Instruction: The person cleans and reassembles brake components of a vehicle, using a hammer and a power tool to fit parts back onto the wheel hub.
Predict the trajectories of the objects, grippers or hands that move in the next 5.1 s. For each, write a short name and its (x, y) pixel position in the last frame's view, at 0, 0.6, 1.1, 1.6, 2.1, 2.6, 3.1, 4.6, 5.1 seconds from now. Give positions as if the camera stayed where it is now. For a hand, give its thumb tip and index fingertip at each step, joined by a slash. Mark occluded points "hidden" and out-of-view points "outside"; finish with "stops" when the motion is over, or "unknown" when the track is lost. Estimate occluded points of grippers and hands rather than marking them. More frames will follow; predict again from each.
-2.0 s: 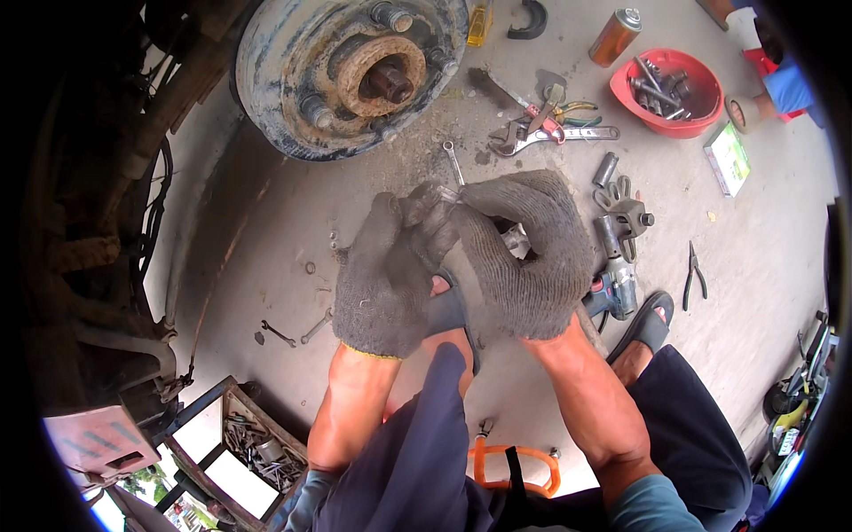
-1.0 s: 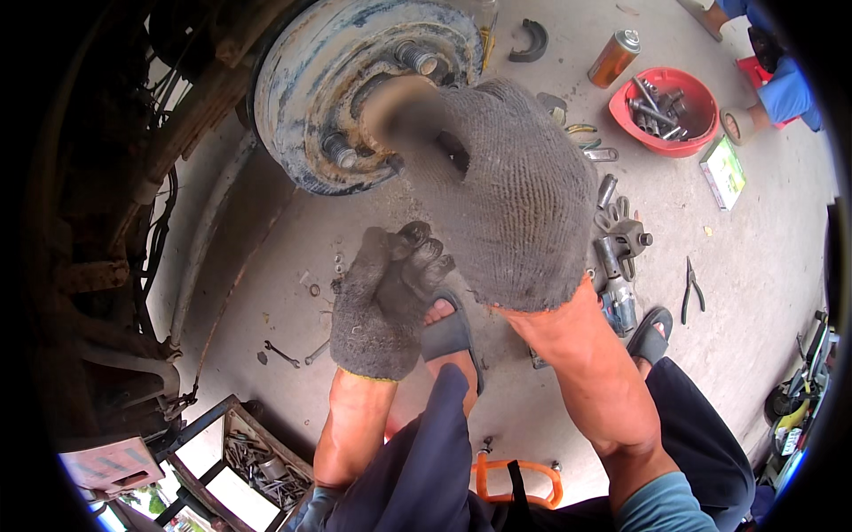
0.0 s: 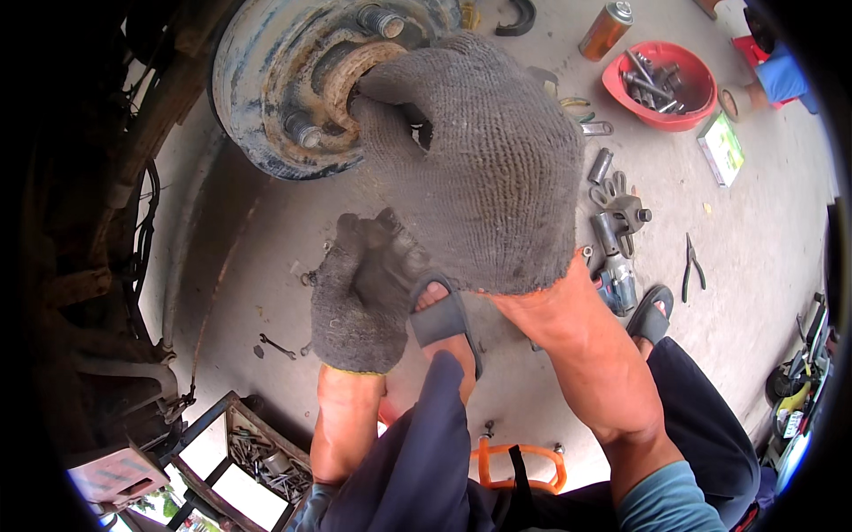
ball-peen hammer: (595, 343) (595, 343) (595, 343) (554, 261) (552, 250) (447, 226) (591, 244) (670, 347) (613, 384)
flat steel chisel: hidden hidden (403, 283) (403, 283) (403, 283) (403, 283) (403, 283) (520, 251) (515, 234)
left hand: (343, 228)/(378, 204) (355, 229)/(376, 213) (316, 238)/(306, 203) (301, 258)/(289, 229) (307, 247)/(301, 221) (316, 243)/(313, 219) (324, 243)/(325, 222) (467, 156)/(521, 178) (448, 130)/(517, 163)
right hand: (383, 113)/(385, 78) (374, 124)/(385, 83) (584, 240)/(604, 209) (546, 278)/(558, 268) (492, 297)/(503, 267) (418, 255)/(439, 231) (507, 269)/(520, 271) (586, 350)/(589, 332) (625, 338)/(580, 353)

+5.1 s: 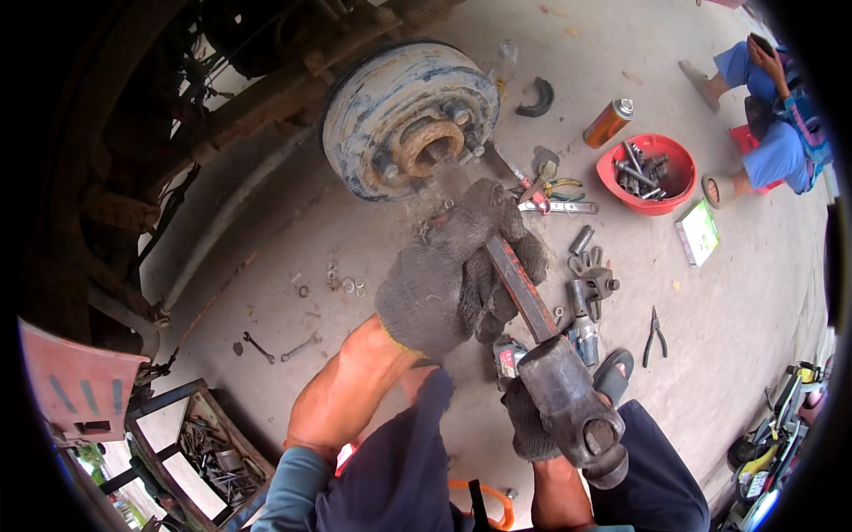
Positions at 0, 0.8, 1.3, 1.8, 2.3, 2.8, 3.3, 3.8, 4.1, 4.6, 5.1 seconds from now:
ball-peen hammer: (570, 406) (590, 376) (573, 307) (553, 309) (534, 310) (517, 311) stops
flat steel chisel: (506, 266) (482, 244) (487, 280) (487, 319) stops
rusty brake drum: (411, 121) (411, 121) (411, 121) (423, 116) (403, 119) (433, 111) (447, 107) (421, 122) (439, 125) (440, 111) (481, 129)
left hand: (480, 187)/(516, 217) (456, 168)/(487, 188) (501, 274)/(502, 281) (401, 198)/(379, 139) (426, 208)/(410, 172) (430, 149)/(424, 132) (446, 169)/(427, 140) (316, 214)/(329, 197) (324, 218)/(324, 212) (323, 197)/(325, 188) (330, 239)/(322, 226)
right hand: (583, 374)/(543, 385) (526, 378)/(524, 375) (535, 329)/(543, 327) (506, 252)/(544, 215) (396, 127)/(467, 44) (471, 111)/(481, 109) (473, 102)/(494, 94) (467, 101)/(483, 101) (488, 102)/(488, 108) (486, 85)/(473, 109) (492, 79)/(481, 96)

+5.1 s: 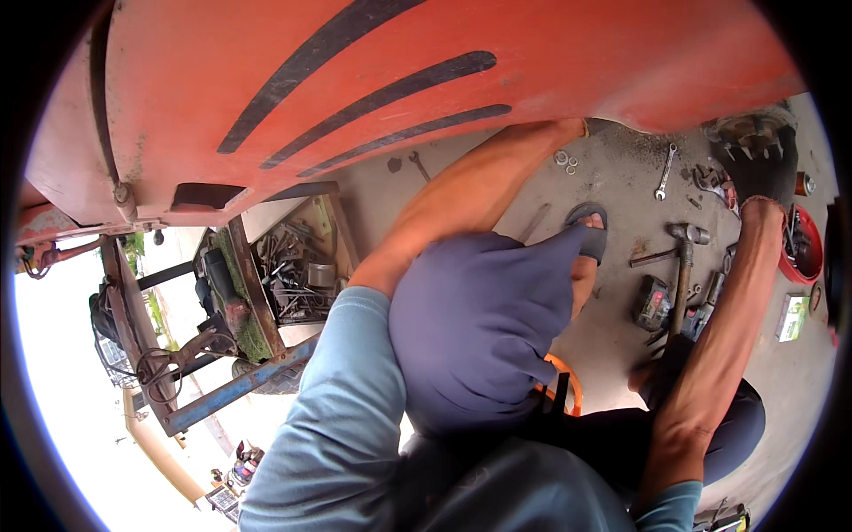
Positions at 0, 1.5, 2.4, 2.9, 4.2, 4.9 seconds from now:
rusty brake drum: (748, 133) (732, 93) (747, 101) (722, 113) (738, 107) (738, 107)
left hand: (606, 119)/(591, 102) (711, 111)/(719, 120) (673, 105)/(676, 60) (753, 108)/(766, 117) (646, 207)/(651, 177) (506, 156)/(505, 148)
right hand: (782, 122)/(758, 113) (760, 117)/(745, 120) (763, 118)/(759, 115) (696, 110)/(691, 110) (664, 279)/(681, 258) (674, 286)/(684, 266)

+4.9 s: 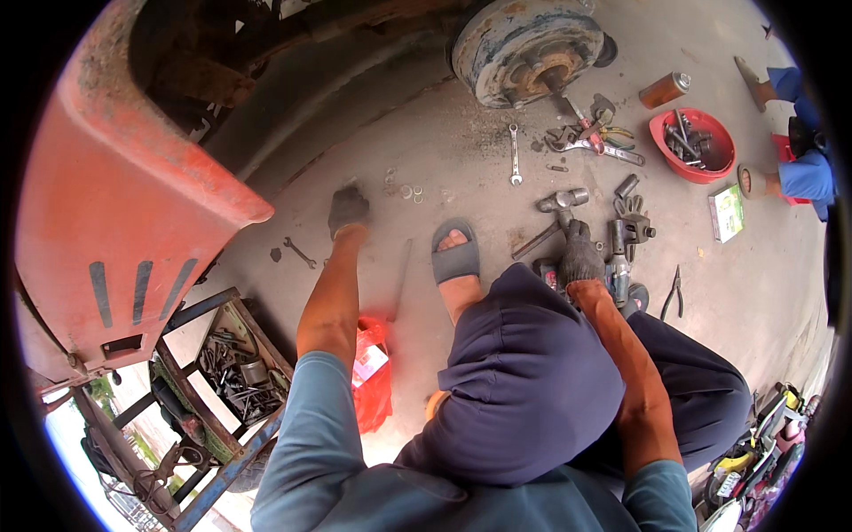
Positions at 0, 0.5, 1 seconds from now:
left hand: (365, 205)/(363, 198) (394, 199)/(387, 184) (512, 158)/(511, 131)

